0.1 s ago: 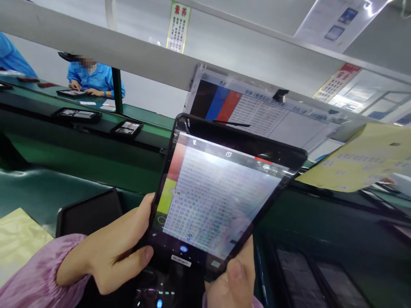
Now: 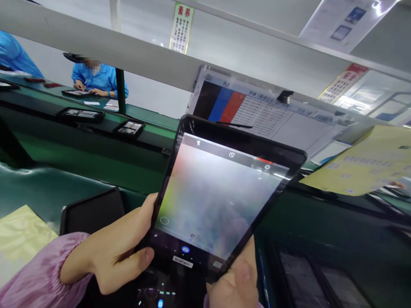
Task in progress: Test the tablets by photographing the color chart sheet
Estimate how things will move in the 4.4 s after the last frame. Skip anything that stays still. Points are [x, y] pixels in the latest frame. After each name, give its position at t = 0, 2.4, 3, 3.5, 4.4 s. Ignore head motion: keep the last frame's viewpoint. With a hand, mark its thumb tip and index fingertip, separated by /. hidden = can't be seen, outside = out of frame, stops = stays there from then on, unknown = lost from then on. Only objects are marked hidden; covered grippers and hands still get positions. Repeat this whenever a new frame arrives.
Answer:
black tablet: [220, 197] hidden [106, 218] [104, 222] [107, 241]
white foam block: hidden [146, 192] [131, 195] [130, 196] [204, 210]
black tablet tray: [94, 219] hidden [99, 241] [99, 241] [100, 249]

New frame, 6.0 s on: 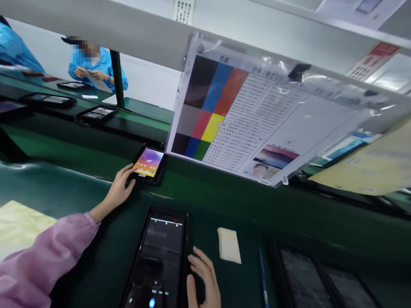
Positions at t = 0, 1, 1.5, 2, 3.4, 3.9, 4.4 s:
black tablet: [148, 163] [168, 169] [168, 169] [168, 169] hidden hidden hidden
black tablet: [159, 264] [155, 266] [237, 212] [244, 209] [216, 208] stops
black tablet tray: [148, 165] [167, 172] [167, 172] [167, 172] hidden hidden hidden
left hand: [136, 182]/[138, 172] [141, 219]/[145, 212] [190, 268]/[178, 181] [180, 269]/[165, 179] [181, 259]/[165, 187] [185, 258]/[166, 186] [182, 262]/[163, 186]
right hand: [193, 272]/[190, 257] [192, 280]/[182, 256] unknown

